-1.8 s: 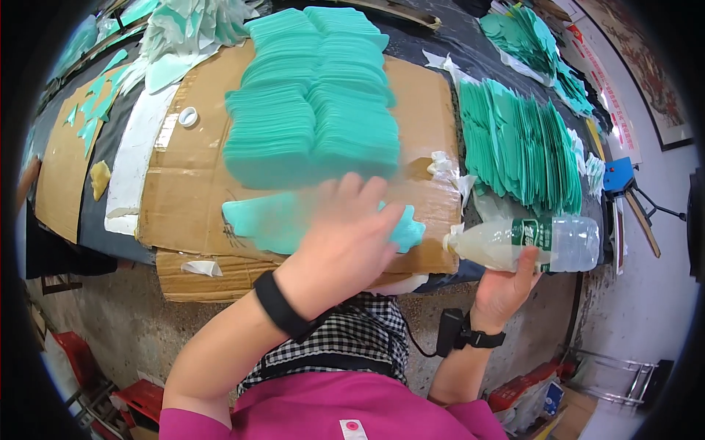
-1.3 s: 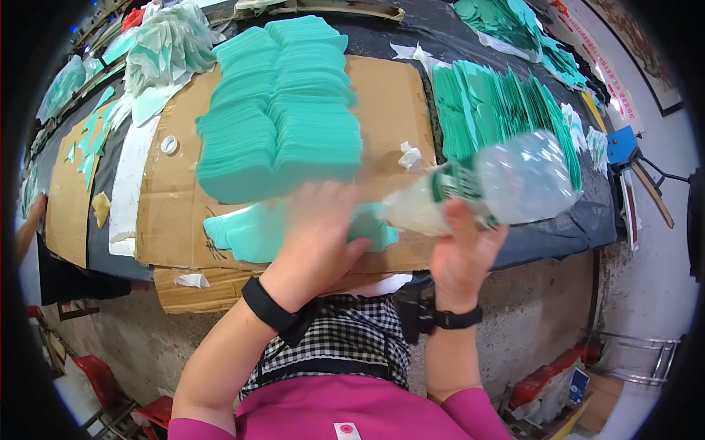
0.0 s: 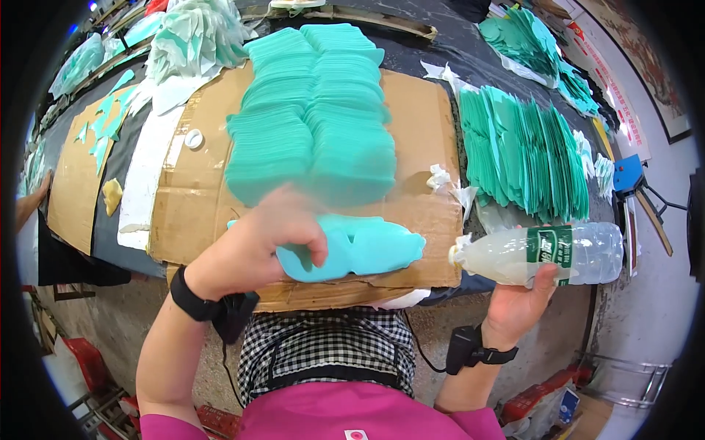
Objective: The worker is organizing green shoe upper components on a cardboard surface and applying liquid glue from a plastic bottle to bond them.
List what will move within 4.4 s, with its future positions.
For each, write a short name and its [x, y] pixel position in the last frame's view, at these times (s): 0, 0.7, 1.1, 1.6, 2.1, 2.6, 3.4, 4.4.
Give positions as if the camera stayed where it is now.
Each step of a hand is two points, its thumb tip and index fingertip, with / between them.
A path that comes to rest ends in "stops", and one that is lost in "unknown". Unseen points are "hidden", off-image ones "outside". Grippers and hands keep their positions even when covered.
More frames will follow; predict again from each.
clear plastic glue bottle: [542, 254] [426, 214] [450, 225] [266, 210] [375, 258] [491, 229] [217, 238] [511, 247]
green shoe upper piece: [350, 246] [305, 239] stops
left hand: [297, 260]/[307, 263] [257, 272]/[282, 256] [264, 281]/[281, 260] [224, 282]/[229, 260] [245, 266]/[260, 254] [254, 262]/[271, 251] [216, 277]/[223, 261] [258, 191]/[259, 138]
right hand: [555, 269]/[558, 232] [351, 264]/[385, 193] [394, 264]/[426, 205] [252, 249]/[263, 183] [319, 280]/[343, 210] [451, 249]/[497, 212] [237, 270]/[233, 196] [516, 257]/[526, 228]

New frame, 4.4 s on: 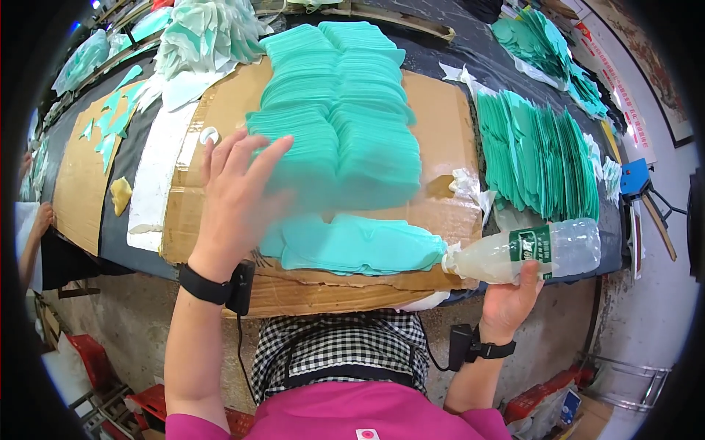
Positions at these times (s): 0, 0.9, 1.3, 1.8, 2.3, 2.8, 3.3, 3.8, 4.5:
clear plastic glue bottle: [529, 252] [455, 226] [463, 205] [503, 234] [233, 254] [486, 214] [510, 252] [224, 175] [535, 242]
left hand: [282, 193]/[285, 139] [313, 239]/[308, 226] [292, 275]/[294, 256] [283, 268]/[291, 249] [255, 301]/[245, 282] [251, 277]/[266, 261] [238, 285]/[245, 269] [239, 291]/[243, 276] [272, 230]/[274, 216]
right hand: [534, 263]/[542, 234] [364, 260]/[427, 194] [388, 238]/[424, 191] [454, 242]/[495, 205] [253, 270]/[269, 175] [422, 230]/[463, 195] [464, 261]/[512, 228] [231, 236]/[245, 151] [501, 243]/[533, 214]

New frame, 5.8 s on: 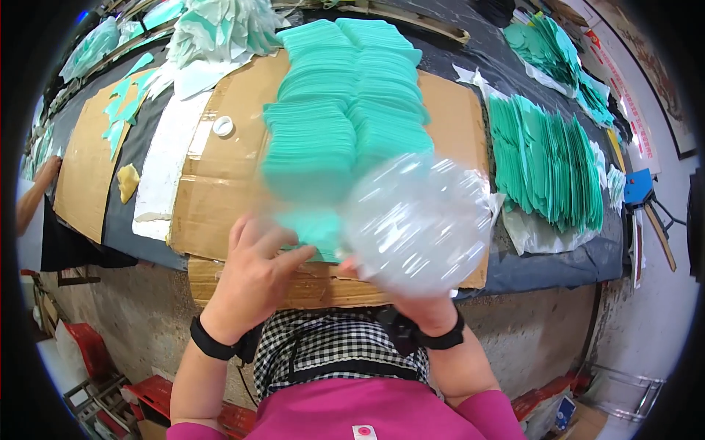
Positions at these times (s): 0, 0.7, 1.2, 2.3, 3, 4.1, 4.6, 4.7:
clear plastic glue bottle: [416, 225] [514, 249] [443, 289] [507, 248] [518, 230] [534, 247] [410, 181] [425, 163]
left hand: [286, 265]/[307, 251] [292, 274]/[310, 257] [239, 268]/[252, 252] [276, 284]/[286, 270] [243, 217]/[235, 168] [340, 249]/[349, 215] [292, 263]/[299, 246] [285, 270]/[297, 255]
right hand: [351, 258]/[374, 206] [474, 249]/[518, 214] [390, 252]/[407, 208] [450, 264]/[477, 236] [468, 242]/[497, 216] [545, 282]/[547, 199] [338, 241]/[372, 177] [340, 224]/[366, 169]

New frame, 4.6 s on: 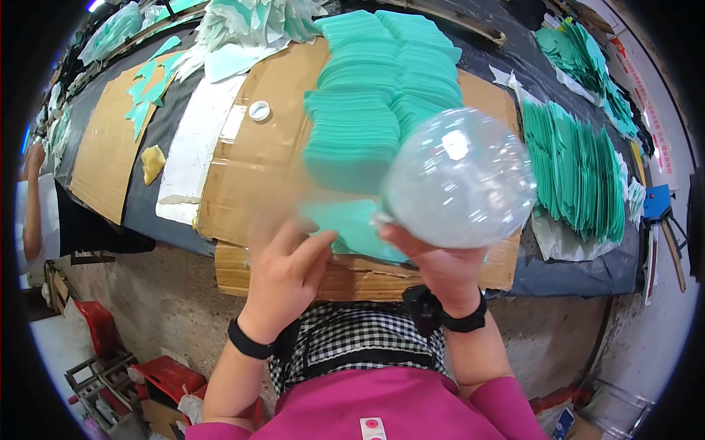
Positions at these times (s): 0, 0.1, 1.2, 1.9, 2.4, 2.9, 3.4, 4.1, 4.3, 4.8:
clear plastic glue bottle: [457, 181] [472, 165] [513, 257] [295, 196] [567, 270] [308, 311] [551, 261] [567, 277] [572, 277] [555, 250]
green shoe upper piece: hidden hidden hidden hidden hidden hidden hidden [453, 252] [411, 228] [377, 228]
left hand: [325, 254]/[335, 238] [317, 261]/[331, 246] [305, 277]/[322, 264] [298, 292]/[312, 278] [322, 254]/[330, 232] [277, 250]/[271, 224] [403, 282]/[433, 238] [454, 270]/[478, 232] [465, 304]/[450, 153] [340, 255]/[328, 198]
right hand: [381, 236]/[420, 174] [385, 219]/[413, 165] [488, 267]/[479, 209] [307, 244]/[330, 161] [548, 273]/[574, 238] [320, 315]/[346, 231] [512, 280]/[537, 226] [585, 286]/[581, 258] [591, 289]/[588, 257] [538, 262]/[560, 211]

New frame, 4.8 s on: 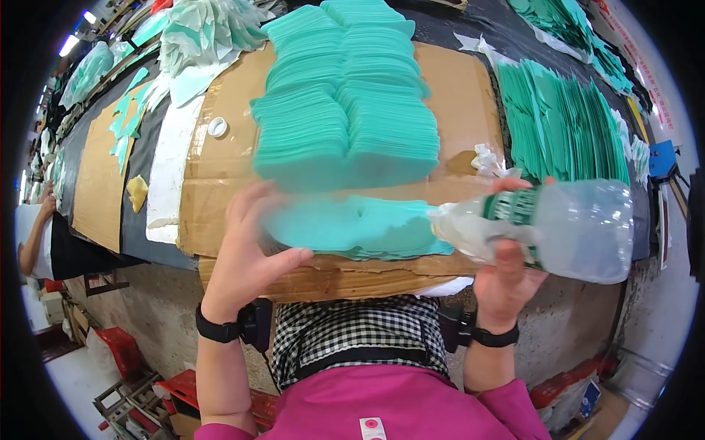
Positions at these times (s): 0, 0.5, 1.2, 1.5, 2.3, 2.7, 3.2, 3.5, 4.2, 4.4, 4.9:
clear plastic glue bottle: [540, 229] [482, 192] [193, 207] [436, 202] [466, 244] [206, 170] [524, 187] [541, 240] [563, 254] [541, 242] [486, 174]
green shoe upper piece: hidden hidden hidden hidden hidden hidden hidden hidden [373, 225] [369, 226] [353, 228]
left hand: [306, 257]/[285, 202] [284, 259]/[281, 233] [252, 265]/[248, 248] [245, 271]/[253, 249] [270, 260]/[287, 243] [216, 261]/[217, 242] [233, 203]/[227, 167] [292, 183]/[284, 113] [307, 239]/[307, 195] [324, 235]/[326, 200] [301, 261]/[309, 243]
right hand: [513, 246]/[544, 180] [388, 239]/[408, 182] [234, 242]/[219, 164] [353, 232]/[381, 171] [392, 267]/[438, 183] [230, 232]/[223, 147] [463, 212]/[496, 166] [508, 257]/[543, 196] [606, 285]/[579, 196] [524, 276]/[549, 174] [383, 221]/[425, 161]

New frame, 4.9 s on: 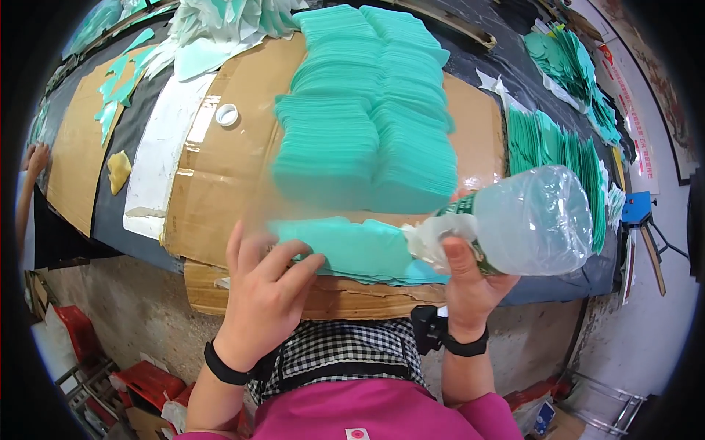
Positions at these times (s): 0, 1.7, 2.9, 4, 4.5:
clear plastic glue bottle: [509, 225] [524, 236] [314, 278] [542, 265] [503, 263]
green shoe upper piece: hidden hidden hidden [394, 259] [353, 246]
left hand: [304, 277]/[317, 261] [297, 282]/[313, 266] [250, 293]/[249, 274] [329, 247]/[320, 226] [270, 256]/[289, 252]
right hand: [412, 255]/[452, 200] [451, 274]/[491, 227] [330, 308]/[344, 227] [512, 284]/[543, 241] [436, 304]/[486, 240]

